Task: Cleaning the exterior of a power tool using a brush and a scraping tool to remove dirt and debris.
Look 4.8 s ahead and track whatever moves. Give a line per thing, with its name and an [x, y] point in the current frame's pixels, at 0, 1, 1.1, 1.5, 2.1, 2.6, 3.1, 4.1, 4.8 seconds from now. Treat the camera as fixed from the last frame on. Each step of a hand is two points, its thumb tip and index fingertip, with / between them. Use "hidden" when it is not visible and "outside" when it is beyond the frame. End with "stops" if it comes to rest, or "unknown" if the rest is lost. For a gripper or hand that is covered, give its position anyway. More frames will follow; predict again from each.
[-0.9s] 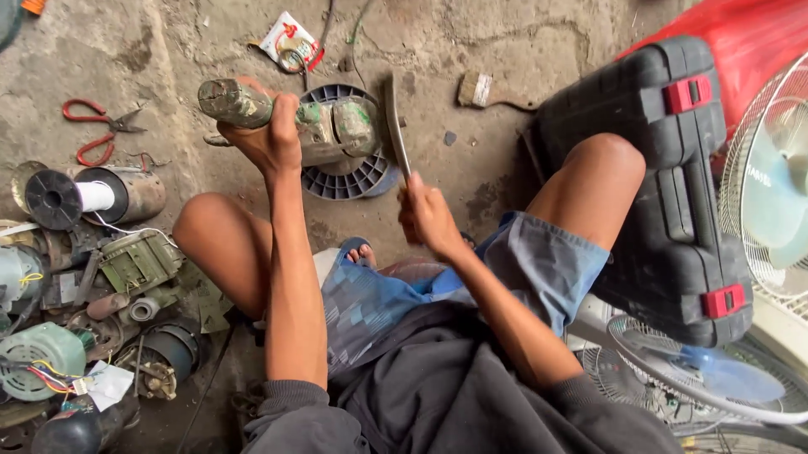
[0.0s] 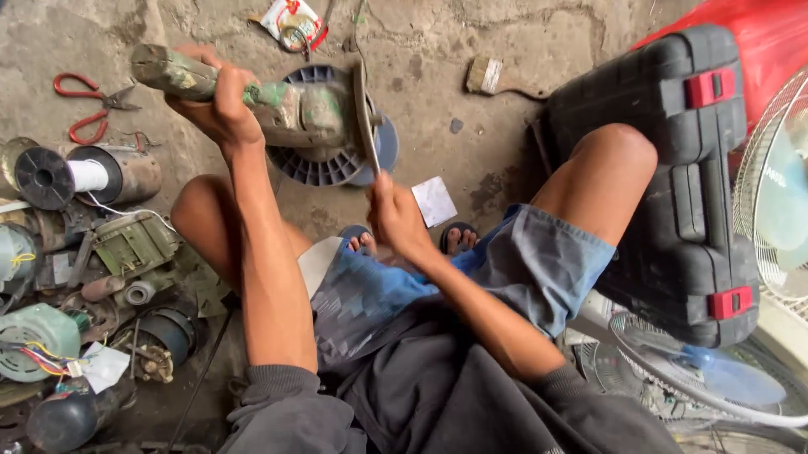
worn green power tool: [259, 101] [246, 84] [242, 84] [248, 85] [247, 85] [248, 84] [247, 91] [240, 96] [267, 96]
long-handled wire brush: [370, 141] [363, 81] [358, 97] [365, 93] [368, 162] [368, 162] [370, 153] [357, 98] [382, 165]
left hand: [220, 66]/[212, 58] [218, 62]/[212, 44] [213, 56]/[209, 40] [216, 57]/[210, 41] [213, 52]/[207, 43] [220, 55]/[210, 46] [214, 60]/[201, 54] [218, 69]/[196, 73] [221, 68]/[218, 67]
right hand: [381, 172]/[375, 207] [376, 125]/[364, 166] [376, 145]/[365, 184] [379, 134]/[366, 174] [386, 184]/[376, 220] [386, 191]/[383, 227] [385, 170]/[384, 209] [376, 128]/[371, 170] [400, 180]/[391, 214]

